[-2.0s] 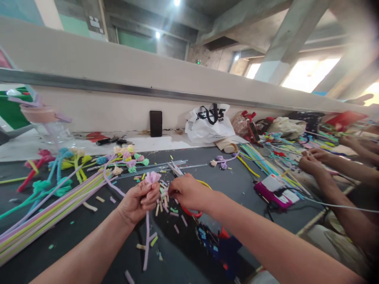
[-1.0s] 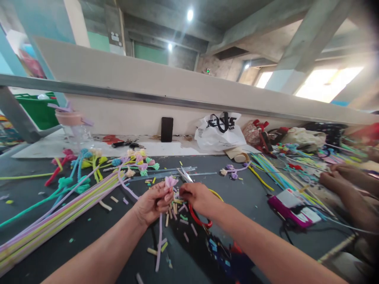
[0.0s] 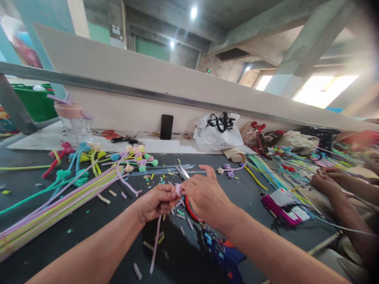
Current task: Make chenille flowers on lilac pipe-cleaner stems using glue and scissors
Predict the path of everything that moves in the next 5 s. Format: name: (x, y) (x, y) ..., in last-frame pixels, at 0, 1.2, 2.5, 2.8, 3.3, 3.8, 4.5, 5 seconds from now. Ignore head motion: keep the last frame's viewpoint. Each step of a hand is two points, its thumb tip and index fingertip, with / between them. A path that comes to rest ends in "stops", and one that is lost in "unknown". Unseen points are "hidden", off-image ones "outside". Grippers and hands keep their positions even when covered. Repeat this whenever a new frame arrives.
lilac pipe-cleaner flower with stem: (178, 190) (183, 191) (175, 184) (174, 181) (171, 180) (173, 181) (177, 183) (179, 187)
blue hot glue gun: (225, 254) (225, 254) (222, 247) (230, 256) (223, 226) (204, 178) (211, 177) (211, 177)
left hand: (177, 195)/(175, 198) (182, 195)/(178, 200) (176, 189)/(174, 192) (175, 188)/(171, 192) (171, 186)/(169, 189) (175, 187)/(170, 192) (177, 188)/(175, 190) (178, 191)/(176, 196)
right hand: (192, 192)/(185, 196) (189, 197)/(188, 197) (226, 270)/(214, 230) (246, 266)/(227, 231) (239, 230)/(223, 211) (212, 183)/(210, 174) (180, 188)/(176, 179) (181, 190)/(174, 198)

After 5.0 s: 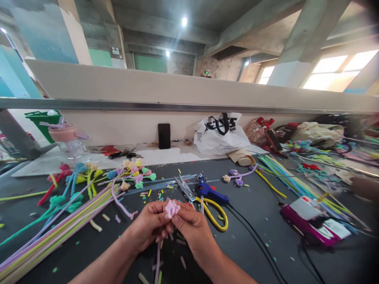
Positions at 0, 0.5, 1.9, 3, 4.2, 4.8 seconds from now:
lilac pipe-cleaner flower with stem: (172, 209) (172, 213) (176, 206) (177, 208) (185, 216) (189, 223)
left hand: (171, 213)/(171, 219) (172, 219)/(172, 218) (171, 212)/(172, 219) (175, 215)/(176, 222) (177, 221)/(181, 226) (172, 213)/(177, 217)
right hand: (172, 215)/(164, 225) (173, 218)/(168, 221) (185, 210)/(181, 217) (187, 212)/(181, 216) (184, 219)/(182, 227) (187, 224)/(187, 236)

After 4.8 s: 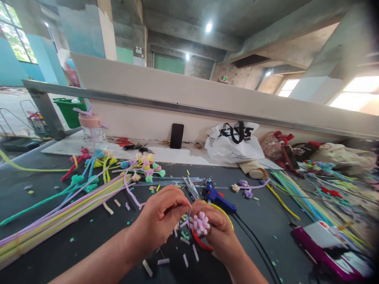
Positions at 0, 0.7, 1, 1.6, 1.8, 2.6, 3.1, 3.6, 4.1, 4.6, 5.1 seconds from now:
lilac pipe-cleaner flower with stem: (200, 223) (196, 239) (195, 235) (192, 238) (190, 239) (201, 222) (202, 220) (200, 213) (198, 212) (196, 211) (202, 224)
left hand: (187, 210)/(191, 215) (186, 232)/(190, 235) (186, 227)/(188, 235) (189, 228)/(194, 232) (185, 228)/(190, 235) (191, 215)/(192, 221) (193, 220)/(193, 225) (192, 225)/(196, 231) (192, 219)/(192, 219) (189, 219)/(192, 224) (189, 217)/(197, 220)
right hand: (199, 224)/(198, 235) (192, 241)/(195, 253) (193, 238)/(190, 249) (191, 243)/(187, 250) (191, 243)/(185, 249) (202, 228)/(195, 231) (199, 226)/(195, 230) (200, 221)/(195, 226) (196, 218)/(193, 226) (196, 217)/(191, 221) (202, 222)/(196, 230)

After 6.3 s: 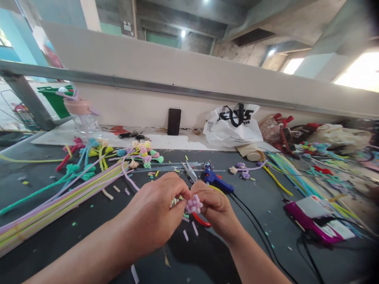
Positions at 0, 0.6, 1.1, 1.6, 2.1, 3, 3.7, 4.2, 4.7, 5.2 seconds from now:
lilac pipe-cleaner flower with stem: (194, 205) (186, 219) (185, 227) (199, 214) (194, 223) (196, 192) (194, 194) (210, 198) (202, 196) (207, 206)
left hand: (183, 202)/(188, 205) (181, 210)/(183, 220) (185, 218)/(195, 225) (180, 193)/(181, 202) (186, 212)/(190, 218) (191, 197)/(194, 198) (191, 199)/(196, 204) (185, 189)/(191, 193) (198, 202)/(196, 207) (196, 199)/(198, 206)
right hand: (195, 207)/(188, 211) (188, 220)/(184, 229) (188, 227)/(184, 237) (200, 215)/(196, 224) (197, 224)/(190, 231) (194, 197)/(196, 209) (192, 200)/(191, 209) (210, 207)/(206, 214) (201, 204)/(198, 209) (204, 211)/(202, 217)

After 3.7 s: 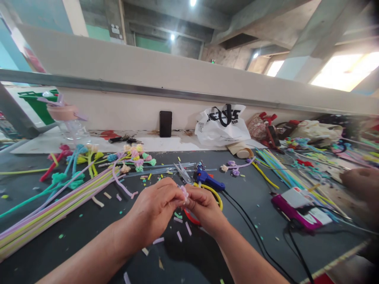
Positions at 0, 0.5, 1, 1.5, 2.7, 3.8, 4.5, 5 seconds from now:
lilac pipe-cleaner flower with stem: (184, 194) (198, 197) (190, 196) (195, 204) (192, 209) (188, 213) (187, 186) (179, 185)
left hand: (181, 199)/(185, 204) (173, 190)/(179, 193) (187, 202)/(185, 206) (184, 199)/(186, 206) (183, 202)/(189, 206) (178, 206)/(187, 210) (187, 198)/(189, 191) (186, 194)/(183, 197)
right hand: (182, 200)/(181, 209) (198, 205)/(195, 212) (190, 203)/(187, 208) (192, 209)/(191, 216) (190, 213)/(189, 218) (190, 218)/(186, 222) (191, 189)/(187, 193) (183, 191)/(181, 194)

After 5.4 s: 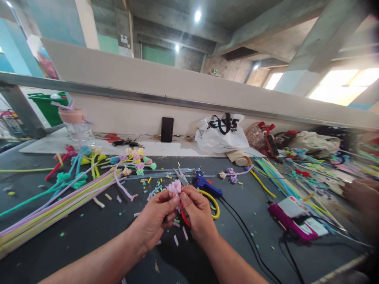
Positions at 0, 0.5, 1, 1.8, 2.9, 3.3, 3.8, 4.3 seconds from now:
lilac pipe-cleaner flower with stem: (175, 189) (171, 182) (176, 180) (187, 195) (178, 192) (177, 193) (181, 197) (181, 197)
left hand: (180, 197)/(177, 201) (176, 192)/(175, 197) (176, 191)/(175, 194) (183, 198)/(182, 203) (177, 194)/(178, 205) (177, 196)/(174, 207) (182, 202)/(184, 205) (183, 199)/(184, 207)
right hand: (181, 195)/(177, 196) (172, 201)/(173, 217) (180, 200)/(177, 208) (189, 197)/(184, 189) (186, 200)/(183, 184) (183, 202)/(185, 191) (182, 200)/(178, 195) (181, 199)/(179, 195)

